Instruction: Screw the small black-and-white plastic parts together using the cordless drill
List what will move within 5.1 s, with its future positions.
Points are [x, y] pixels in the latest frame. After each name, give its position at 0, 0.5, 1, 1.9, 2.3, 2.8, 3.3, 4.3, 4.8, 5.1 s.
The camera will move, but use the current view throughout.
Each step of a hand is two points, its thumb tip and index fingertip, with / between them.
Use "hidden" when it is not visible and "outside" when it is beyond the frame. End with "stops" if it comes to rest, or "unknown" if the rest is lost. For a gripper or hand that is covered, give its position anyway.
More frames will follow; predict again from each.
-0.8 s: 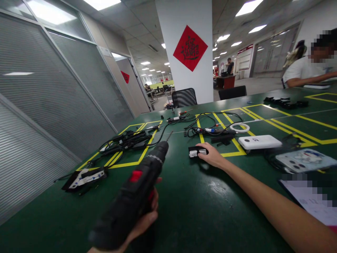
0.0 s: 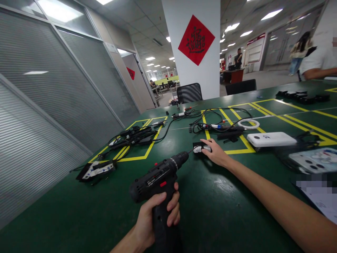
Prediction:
black cordless drill: [160, 184] [162, 184] [165, 182] [165, 182] [165, 182] [164, 181] [165, 182] [167, 182] stops
left hand: [167, 192]/[177, 189] [169, 193]/[179, 189] [171, 191]/[181, 189] [172, 191]/[182, 189] [172, 190]/[182, 187] [172, 190]/[182, 188] [171, 191]/[181, 189] [173, 191]/[182, 190] stops

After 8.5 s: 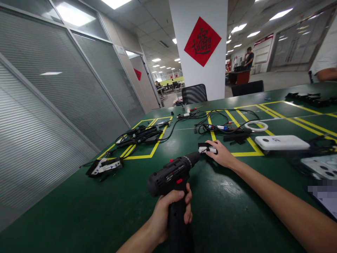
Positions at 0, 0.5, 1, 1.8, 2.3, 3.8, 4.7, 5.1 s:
left hand: [182, 191]/[189, 190] [184, 196]/[194, 186] [186, 196]/[192, 191] [189, 197]/[194, 191] [188, 196]/[195, 191] [187, 195]/[193, 192] stops

